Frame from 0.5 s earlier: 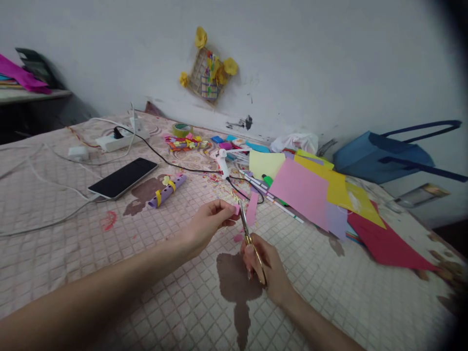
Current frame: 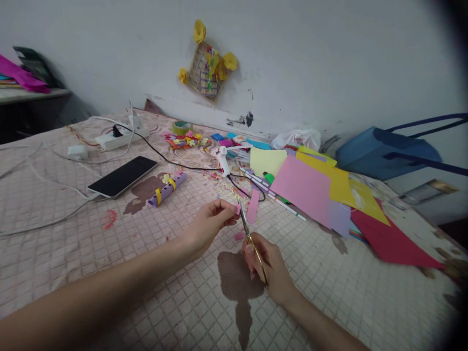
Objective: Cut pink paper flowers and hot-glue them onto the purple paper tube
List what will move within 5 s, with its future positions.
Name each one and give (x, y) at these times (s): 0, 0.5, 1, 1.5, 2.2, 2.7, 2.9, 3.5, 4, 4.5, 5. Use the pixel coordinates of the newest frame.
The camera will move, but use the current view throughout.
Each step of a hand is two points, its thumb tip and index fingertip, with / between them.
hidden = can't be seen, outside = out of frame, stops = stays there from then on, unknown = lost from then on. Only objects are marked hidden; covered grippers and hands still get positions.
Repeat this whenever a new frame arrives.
gold-handled scissors: (249, 238) (249, 238) (249, 238) (250, 238) (249, 238) (251, 235) (255, 234) (258, 230) (269, 221) (264, 223) (270, 223)
small pink paper piece: (238, 209) (238, 210) (239, 209) (238, 209) (238, 209) (238, 210) (238, 212) (242, 219) (246, 235) (248, 241) (250, 239)
left hand: (240, 209)/(235, 214) (239, 209)/(236, 215) (239, 209)/(236, 214) (239, 209)/(236, 214) (238, 208)/(237, 214) (238, 209)/(236, 214) (239, 210)/(235, 215) (244, 216)/(239, 221) (251, 235)/(245, 240) (251, 242)/(245, 247) (252, 235)/(250, 243)
right hand: (244, 244)/(246, 257) (245, 244)/(248, 258) (244, 244)/(248, 258) (244, 245)/(249, 259) (244, 244)/(249, 258) (247, 241)/(251, 257) (253, 237)/(255, 255) (256, 234)/(253, 249) (254, 236)/(256, 237) (252, 241)/(253, 240) (256, 236)/(256, 236)

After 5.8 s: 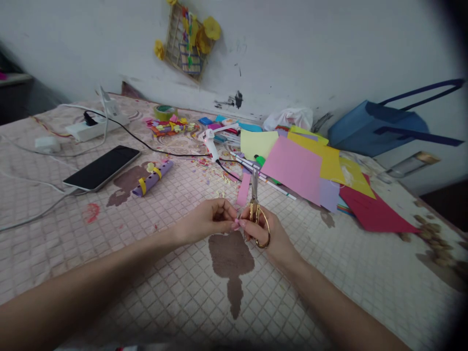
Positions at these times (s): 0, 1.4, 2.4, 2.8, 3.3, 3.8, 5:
gold-handled scissors: (254, 204) (240, 219) (240, 219) (240, 219) (241, 219) (246, 209) (254, 202)
small pink paper piece: (238, 223) (225, 194) (225, 194) (225, 193) (225, 194) (226, 198) (236, 219)
left hand: (240, 227)/(236, 221) (226, 193)/(221, 198) (227, 194)/(222, 198) (226, 193)/(222, 197) (225, 193)/(221, 197) (227, 196)/(222, 201) (239, 219)/(235, 220)
right hand: (240, 221)/(243, 221) (234, 224)/(242, 238) (234, 224)/(243, 238) (235, 224)/(243, 238) (233, 225)/(242, 237) (243, 213)/(247, 229) (241, 220)/(244, 218)

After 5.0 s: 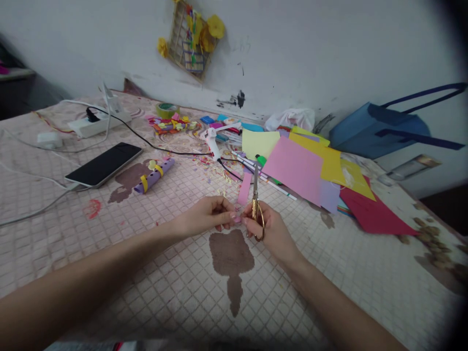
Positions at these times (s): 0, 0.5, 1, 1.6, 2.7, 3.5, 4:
gold-handled scissors: (255, 201) (254, 202) (247, 213) (241, 215) stops
small pink paper piece: (237, 217) (237, 218) (227, 197) (225, 191) stops
left hand: (240, 217)/(235, 219) (239, 220)/(234, 224) (230, 196)/(225, 200) (226, 191)/(222, 194) stops
right hand: (242, 218)/(245, 217) (241, 219)/(245, 217) (241, 219)/(246, 230) (235, 225)/(247, 236) stops

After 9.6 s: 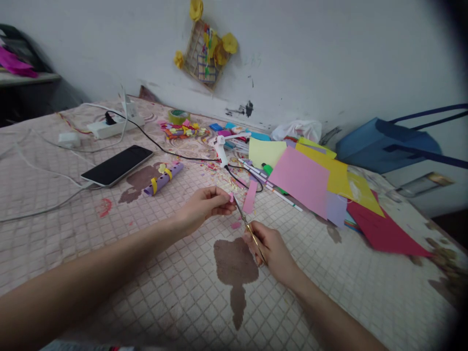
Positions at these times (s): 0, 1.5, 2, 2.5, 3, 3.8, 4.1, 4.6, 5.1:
gold-handled scissors: (248, 226) (251, 228) (251, 228) (252, 229) (252, 229) (253, 229) (252, 228) (266, 209) (259, 217)
small pink paper piece: (232, 199) (228, 205) (228, 207) (228, 207) (228, 208) (228, 208) (228, 207) (243, 220) (245, 224)
left hand: (232, 198)/(229, 201) (230, 205)/(225, 206) (230, 207)/(226, 207) (230, 207)/(226, 208) (230, 208)/(226, 208) (229, 208)/(225, 208) (229, 208)/(225, 208) (246, 222)/(240, 223) (248, 230)/(245, 227)
right hand: (242, 232)/(251, 247) (249, 232)/(252, 247) (251, 234)/(259, 248) (250, 235)/(259, 248) (250, 235)/(259, 248) (249, 235)/(261, 248) (248, 237)/(260, 249) (250, 225)/(256, 225) (248, 234)/(251, 228)

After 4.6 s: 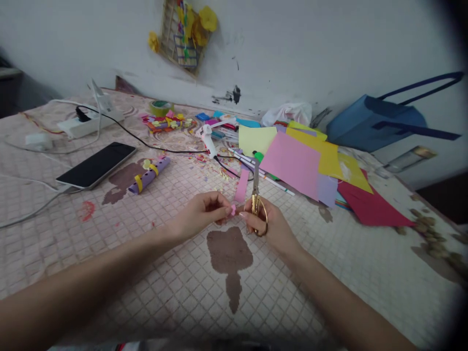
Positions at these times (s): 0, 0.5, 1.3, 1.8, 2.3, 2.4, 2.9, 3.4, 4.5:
gold-handled scissors: (256, 197) (249, 206) (245, 210) (239, 215) (240, 216) (240, 216) (240, 216) (244, 208) (249, 204)
small pink paper piece: (233, 210) (236, 214) (228, 200) (222, 191) (222, 191) (222, 191) (222, 190) hidden hidden
left hand: (236, 211)/(230, 213) (238, 219)/(236, 217) (227, 197)/(224, 199) (222, 191)/(219, 194) (221, 190)/(219, 194) (220, 191)/(219, 194) (221, 190)/(218, 193) (210, 181)/(205, 184) (225, 208)/(225, 210)
right hand: (240, 214)/(247, 213) (239, 223)/(242, 217) (243, 215)/(247, 231) (235, 223)/(245, 236) (234, 222)/(244, 234) (234, 222)/(244, 235) (234, 223)/(243, 235) (241, 212)/(246, 227) (245, 207)/(248, 221)

